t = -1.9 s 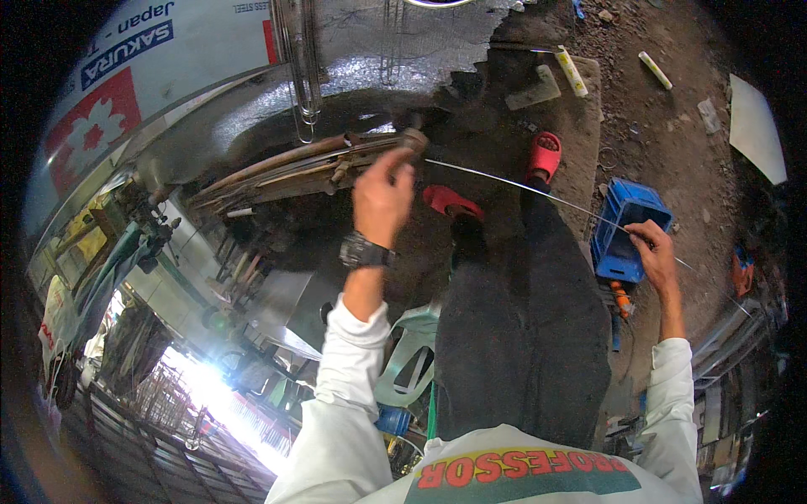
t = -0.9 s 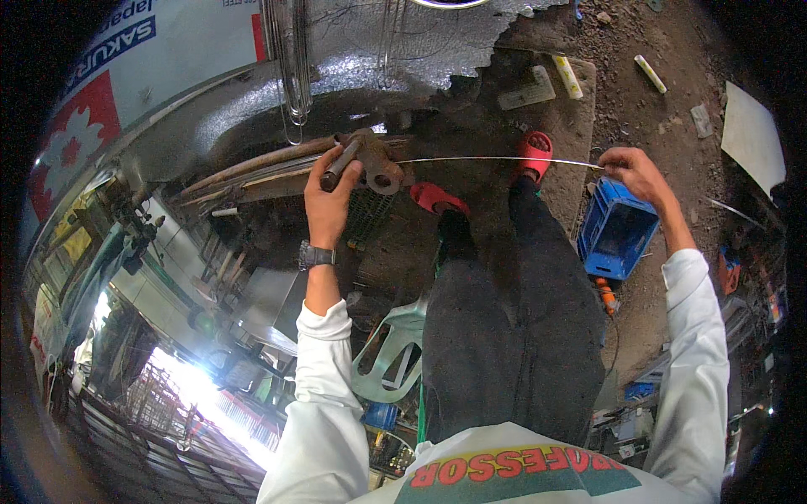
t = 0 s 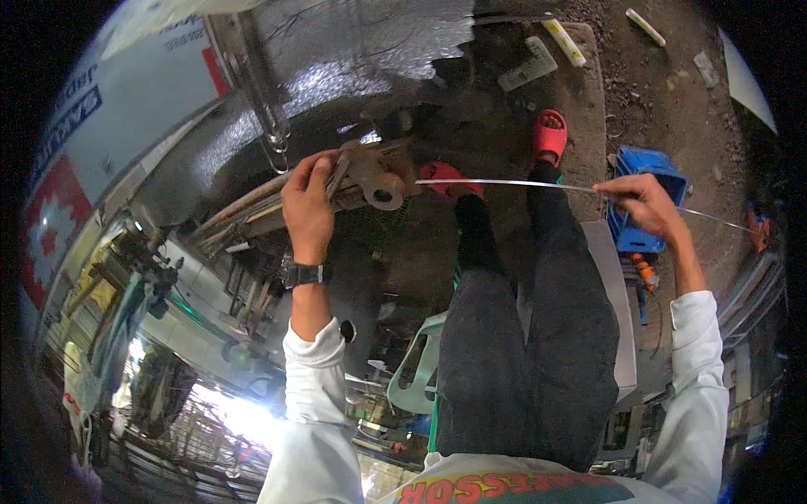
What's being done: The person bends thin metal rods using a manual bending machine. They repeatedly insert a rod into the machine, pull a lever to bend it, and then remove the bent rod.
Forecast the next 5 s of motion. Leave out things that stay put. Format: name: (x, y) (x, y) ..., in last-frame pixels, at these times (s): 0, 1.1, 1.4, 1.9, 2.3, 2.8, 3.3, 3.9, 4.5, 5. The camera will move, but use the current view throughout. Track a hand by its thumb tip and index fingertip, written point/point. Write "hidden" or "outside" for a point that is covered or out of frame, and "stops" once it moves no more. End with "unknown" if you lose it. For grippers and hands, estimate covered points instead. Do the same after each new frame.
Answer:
thin steel rod: (580, 188) (545, 193) (550, 174) (538, 144) (555, 153) (509, 145) (483, 107) (384, 168) (368, 162) (354, 173)
left hand: (325, 160)/(334, 155) (309, 176)/(319, 173) (311, 172)/(321, 167) (308, 167)/(317, 162) (316, 162)/(323, 153) (256, 199)/(262, 184) (320, 196)/(277, 209) (319, 187)/(288, 200) unknown
right hand: (622, 206)/(595, 187) (581, 204)/(559, 189) (580, 176)/(560, 168) (494, 158)/(474, 155) (621, 156)/(624, 151) (441, 161)/(451, 154) (603, 140)/(592, 126) (417, 218)/(428, 199) (339, 200)/(361, 186) (327, 213)/(355, 189)

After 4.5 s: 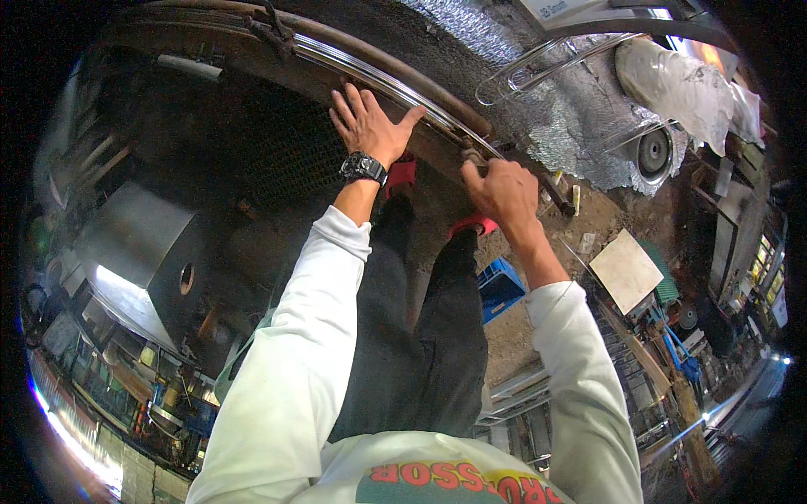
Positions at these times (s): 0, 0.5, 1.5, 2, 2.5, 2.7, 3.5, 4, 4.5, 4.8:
thin steel rod: (504, 166) (505, 166) (529, 215) (483, 230) (430, 169) (436, 146) (428, 155) (432, 154) (439, 159) (443, 153)
rusty bending lever with handle: (540, 175) (540, 175) (545, 186) (523, 227) (491, 227) (478, 217) (479, 229) stops
right hand: (471, 166)/(488, 174) (465, 167)/(492, 175) (565, 188)/(550, 183) (552, 243)/(538, 241) (515, 261)/(502, 255) (508, 257)/(497, 248) (502, 266)/(487, 264) (505, 268)/(490, 266) stops

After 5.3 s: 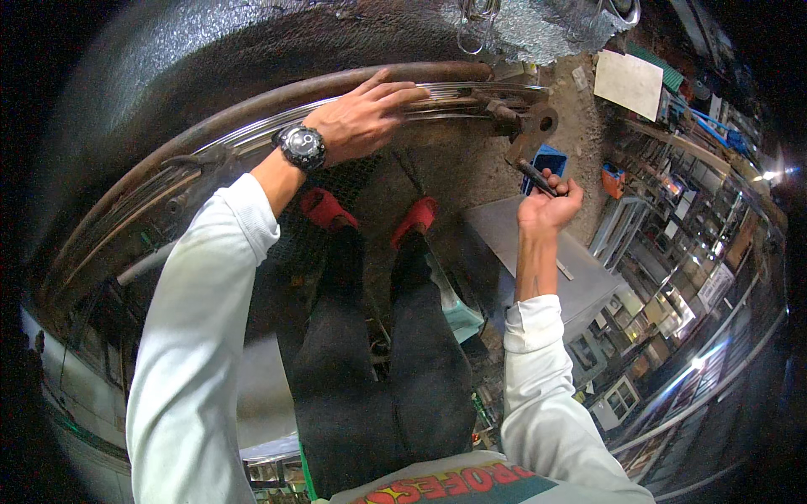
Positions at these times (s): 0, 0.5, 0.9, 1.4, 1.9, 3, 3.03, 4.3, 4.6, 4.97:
thin steel rod: (460, 115) (461, 110) (467, 118) (467, 118) (465, 132) (441, 134) (440, 134) (618, 138) (570, 172) (578, 178)
rusty bending lever with handle: (522, 155) (521, 157) (551, 156) (601, 106) (634, 106) stops
left hand: (388, 130)/(401, 118) (388, 132)/(419, 111) (380, 126)/(407, 108) (401, 152)/(404, 139) (391, 156)/(392, 143) (400, 160)/(394, 143) (392, 164)/(388, 144) (492, 219)/(475, 211) (629, 188)/(615, 182) (631, 169)/(629, 201)
right hand: (574, 180)/(564, 189) (568, 181)/(558, 189) (586, 170)/(570, 182) (550, 62)/(522, 75) (568, 98)/(544, 97) (549, 108)/(534, 111) (550, 109)/(534, 111) (665, 194)/(660, 195) (618, 274)/(614, 278) (623, 267)/(597, 279)

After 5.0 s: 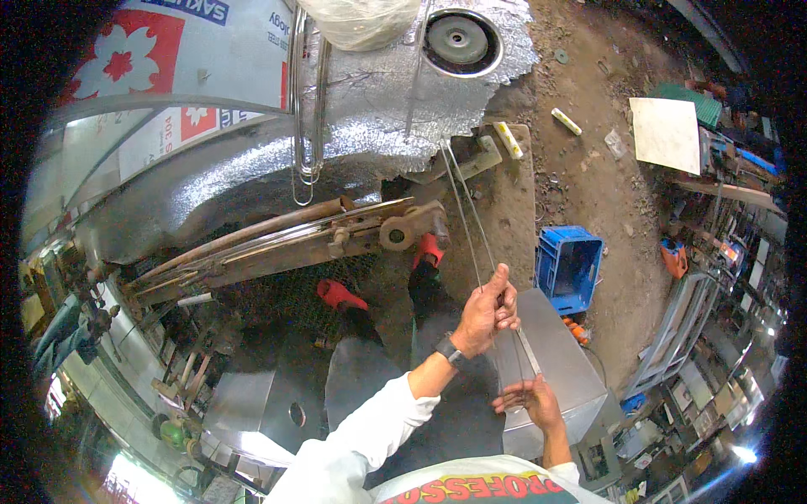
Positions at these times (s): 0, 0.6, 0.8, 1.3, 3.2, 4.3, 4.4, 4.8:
thin steel rod: (489, 277) (468, 257) (456, 248) (363, 193) hidden hidden hidden hidden
thin steel rod: hidden hidden hidden hidden (459, 210) (545, 281) (543, 286) (536, 276)
rusty bending lever with handle: (427, 217) (427, 217) (427, 217) (427, 217) (427, 217) (442, 248) (460, 232) (397, 208)
left hand: (498, 264)/(507, 303) (449, 247)/(470, 288) (435, 240)/(459, 269) (295, 207)/(331, 195) (363, 243)/(340, 214) (427, 293)/(442, 286) (446, 237)/(460, 232) (361, 196)/(371, 192)
right hand: (534, 379)/(504, 389) (496, 346)/(482, 394) (488, 334)/(468, 381) (365, 264)/(360, 280) (577, 211)/(568, 196) (620, 322)/(621, 324) (619, 322)/(619, 325) (594, 299)/(596, 305)

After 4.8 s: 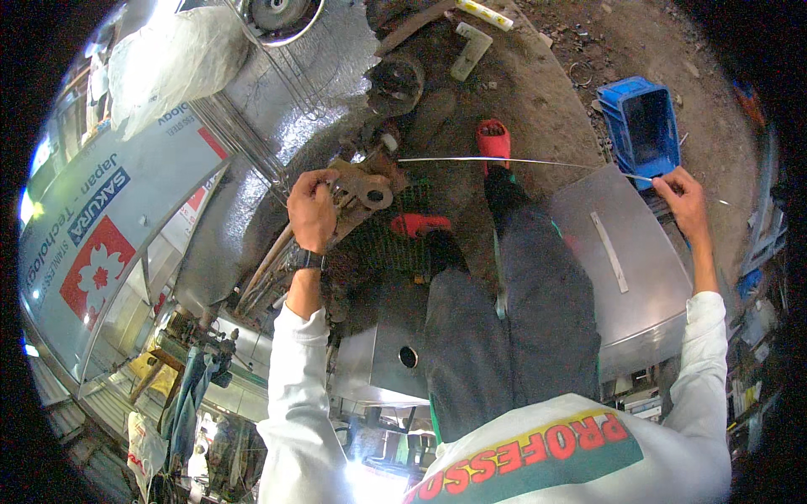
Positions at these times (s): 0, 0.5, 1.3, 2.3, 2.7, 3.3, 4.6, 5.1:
thin steel rod: (574, 165) (540, 181) (525, 146) (489, 93) (454, 123) (447, 113) (353, 194) (357, 208)
rusty bending lever with handle: (345, 181) (343, 176) (340, 169) (341, 173) (348, 165) (348, 165) (348, 165) (376, 157)
left hand: (318, 184)/(327, 174) (317, 194)/(326, 186) (318, 204)/(332, 192) (319, 201)/(330, 185) (298, 238)/(293, 235) (341, 218)/(316, 242) (331, 237)/(309, 239) (323, 211)/(284, 196)
right hand: (657, 180)/(663, 186) (626, 185)/(633, 187) (629, 102)/(641, 105) (429, 145)/(438, 138) (529, 85)/(534, 56) (535, 106)/(512, 80) (332, 203)/(368, 191) (295, 153)/(326, 149)

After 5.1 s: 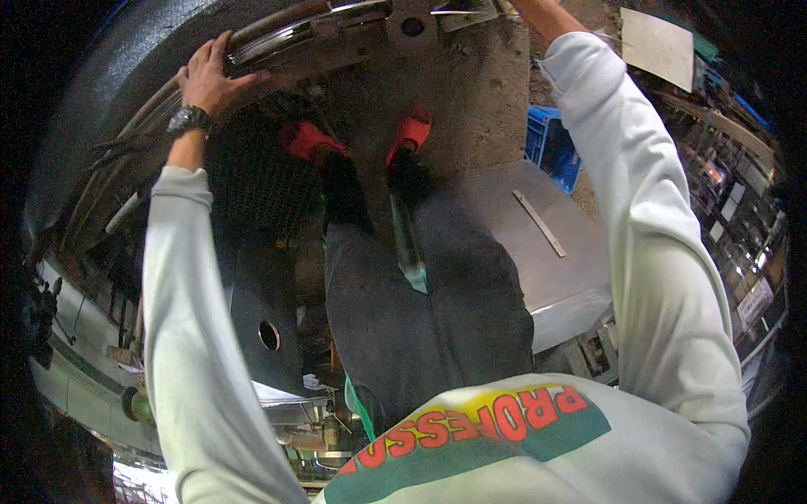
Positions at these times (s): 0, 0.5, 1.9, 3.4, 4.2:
thin steel rod: (451, 13) (451, 13) (302, 69) (249, 60) (249, 60)
rusty bending lever with handle: (460, 5) outside (419, 82) (401, 79) outside
left hand: (258, 75)/(228, 31) (257, 82)/(226, 41) (280, 89)/(249, 34) (277, 87)/(249, 42) (346, 65)/(305, 82)
right hand: outside outside (488, 97)/(467, 108) (404, 91)/(424, 130) outside/(364, 5)

